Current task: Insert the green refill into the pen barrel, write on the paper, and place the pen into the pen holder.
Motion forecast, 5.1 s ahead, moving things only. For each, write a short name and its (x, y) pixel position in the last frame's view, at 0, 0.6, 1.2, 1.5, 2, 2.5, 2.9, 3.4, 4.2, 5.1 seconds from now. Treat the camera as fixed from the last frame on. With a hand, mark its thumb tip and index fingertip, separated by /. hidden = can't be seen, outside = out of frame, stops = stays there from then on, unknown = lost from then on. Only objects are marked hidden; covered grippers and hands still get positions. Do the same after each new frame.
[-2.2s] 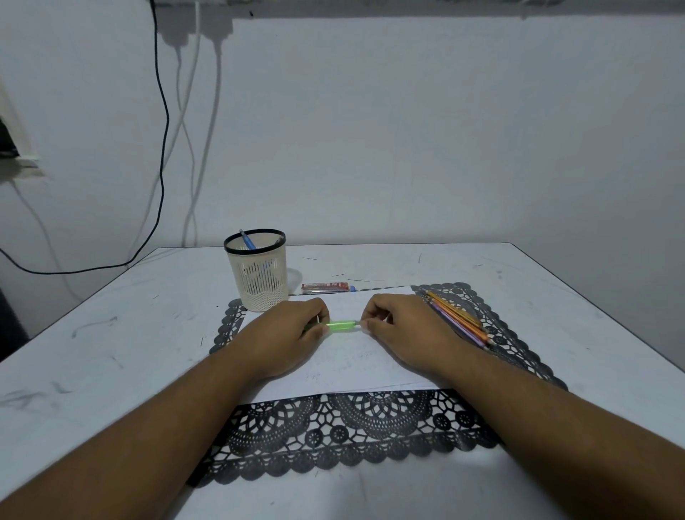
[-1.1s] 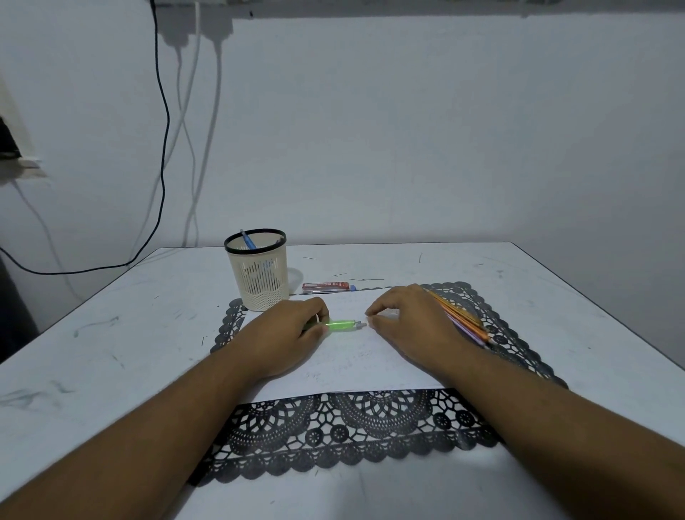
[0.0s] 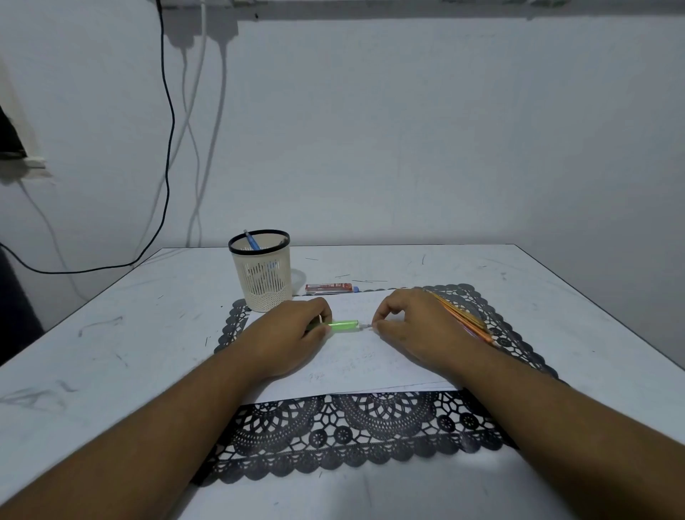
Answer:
green mechanical pencil: (333, 325) (346, 339) (341, 337) stops
red lead refill case: (329, 288) (329, 288) (329, 288) (325, 287) (335, 291) (335, 298) (329, 301) (327, 280) (329, 297) (330, 303)
left hand: (329, 322)/(328, 329) (339, 339)/(352, 334) (335, 338)/(338, 334) (337, 335)/(339, 334) (332, 306)/(330, 281) (335, 309)/(337, 300) (338, 305)/(334, 294) (338, 291)/(334, 286) (330, 311)/(326, 295) (332, 318)/(330, 300)
right hand: (376, 318)/(378, 327) (372, 322)/(376, 329) (355, 283)/(352, 275) (344, 289)/(339, 290) (351, 283)/(350, 281) (356, 291)/(352, 283) (358, 295)/(354, 293) (337, 304)/(328, 304) (351, 297)/(352, 295) (355, 302)/(354, 296)

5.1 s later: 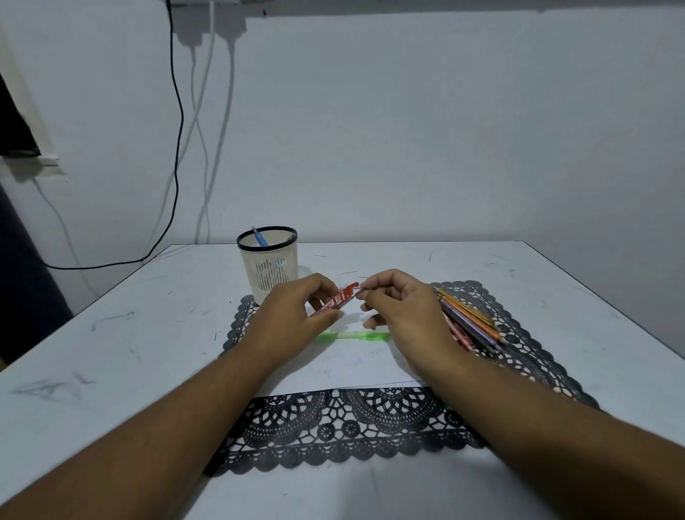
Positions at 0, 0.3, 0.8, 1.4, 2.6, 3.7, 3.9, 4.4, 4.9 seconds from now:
red lead refill case: (338, 299) (339, 299) (340, 300) (337, 299) (339, 301) (329, 289) (342, 277) (351, 282) (346, 284)
left hand: (339, 314)/(337, 296) (341, 314)/(339, 295) (340, 314)/(340, 297) (340, 314)/(338, 296) (339, 315)/(339, 297) (333, 288)/(335, 266) (340, 286)/(349, 262) (340, 276)/(348, 273) (357, 292)/(361, 294)
right hand: (363, 298)/(362, 292) (365, 297)/(362, 292) (369, 291)/(369, 287) (373, 279)/(377, 279) (367, 274)/(373, 273) (394, 281)/(389, 267) (394, 283)/(391, 270) (395, 280)/(396, 275) (397, 280)/(400, 276)

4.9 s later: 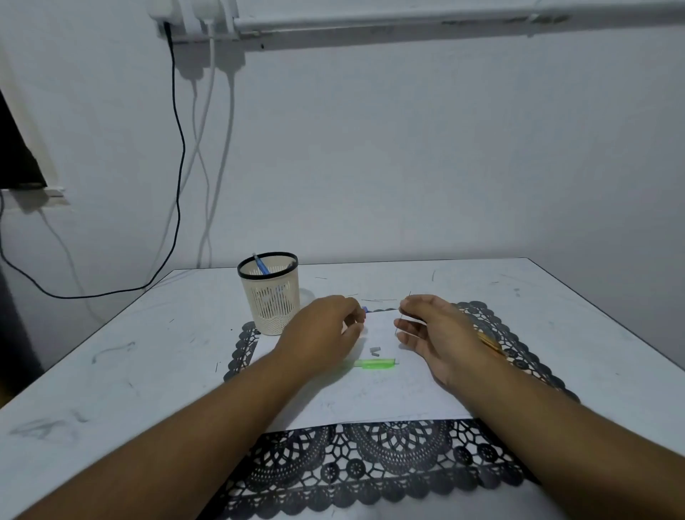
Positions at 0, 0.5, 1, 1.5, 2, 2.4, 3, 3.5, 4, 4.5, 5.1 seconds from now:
green mechanical pencil: (362, 363) (365, 365) (351, 333) (350, 330) (349, 327) (348, 325) (349, 326) (350, 324) (347, 323) (342, 323) (345, 330)
tiny pencil eraser plug: (376, 355) (376, 355) (376, 355) (376, 355) (376, 355) (376, 355) (376, 355) (376, 355) (376, 355) (374, 356) (374, 335)
left hand: (359, 319)/(362, 321) (359, 363)/(359, 364) (352, 333)/(343, 351) (350, 330)/(338, 351) (351, 328)/(337, 350) (350, 327)/(337, 349) (351, 328)/(337, 350) (352, 327)/(339, 347) (350, 324)/(339, 345) (345, 323)/(331, 345) (345, 330)/(335, 350)
right hand: (400, 306)/(402, 302) (394, 301)/(400, 295) (399, 296)/(404, 292) (388, 302)/(394, 298) (389, 299)/(393, 297) (391, 296)/(395, 298) (382, 307)/(389, 305) (379, 314)/(371, 313) (385, 318)/(368, 315) (373, 349)/(381, 357) (388, 323)/(377, 323)

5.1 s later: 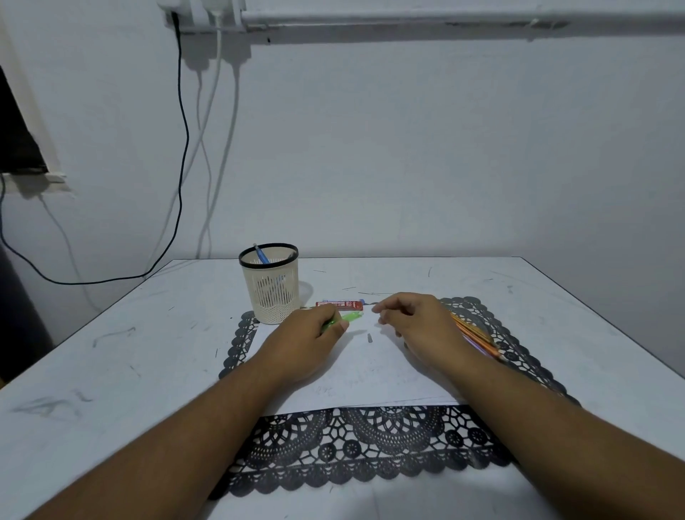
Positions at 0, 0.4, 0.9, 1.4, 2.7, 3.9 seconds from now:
small silver pencil cap: (369, 338) (369, 338) (369, 338) (369, 338) hidden (367, 313)
tiny pencil eraser plug: (372, 324) (373, 310) (369, 313) (366, 313) (361, 320) hidden
right hand: (386, 313)/(374, 312) (374, 307)/(376, 309) (371, 305)/(370, 310) (370, 307)/(369, 313) (368, 337)/(371, 342) (372, 310)/(369, 307)

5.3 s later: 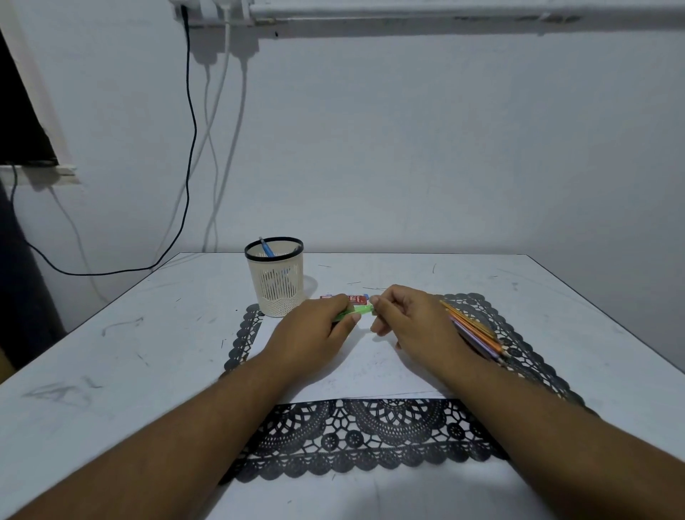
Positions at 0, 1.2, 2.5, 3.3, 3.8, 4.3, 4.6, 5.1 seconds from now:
green mechanical pencil: (352, 311) (393, 300) (391, 305) (391, 306) (392, 305) (393, 306) (394, 305) (394, 300)
small silver pencil cap: (374, 308) hidden hidden hidden hidden hidden hidden (428, 265)
left hand: (356, 313)/(343, 326) (367, 335)/(362, 339) stops
right hand: (375, 296)/(373, 315) (416, 262)/(415, 283) (416, 267)/(417, 290) (417, 262)/(414, 289) (417, 266)/(418, 288) (421, 268)/(422, 289) (424, 266)/(424, 288) (425, 261)/(418, 285)

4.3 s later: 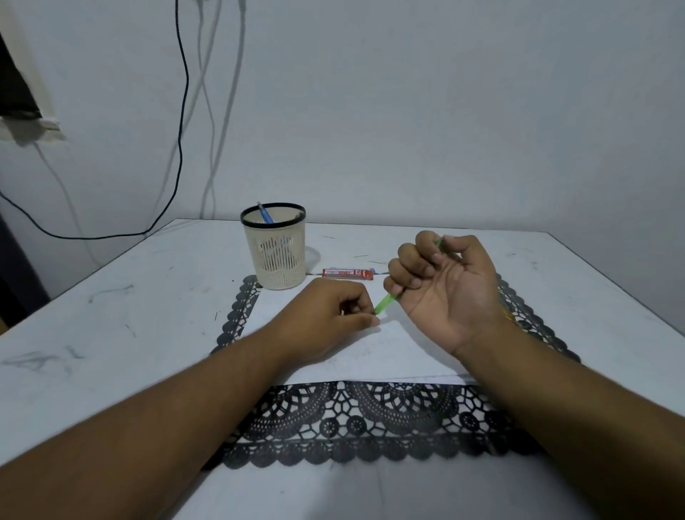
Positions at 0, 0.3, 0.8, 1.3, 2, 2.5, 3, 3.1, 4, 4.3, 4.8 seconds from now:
left hand: (377, 320)/(369, 324) (377, 319)/(367, 322) (377, 315)/(368, 319) (376, 319)/(368, 322) (377, 318)/(370, 322) (375, 313)/(367, 318) (376, 317)/(368, 320) (376, 315)/(369, 320) (373, 306)/(370, 318) (378, 308)/(376, 320) (378, 311)/(373, 318)
right hand: (440, 241)/(441, 265) (444, 239)/(443, 265) (445, 234)/(437, 260) (445, 243)/(445, 267) (446, 241)/(444, 267) (448, 236)/(440, 263) (450, 236)/(443, 264) (449, 237)/(443, 263) (451, 232)/(430, 259) (458, 230)/(441, 268) (457, 234)/(446, 268)

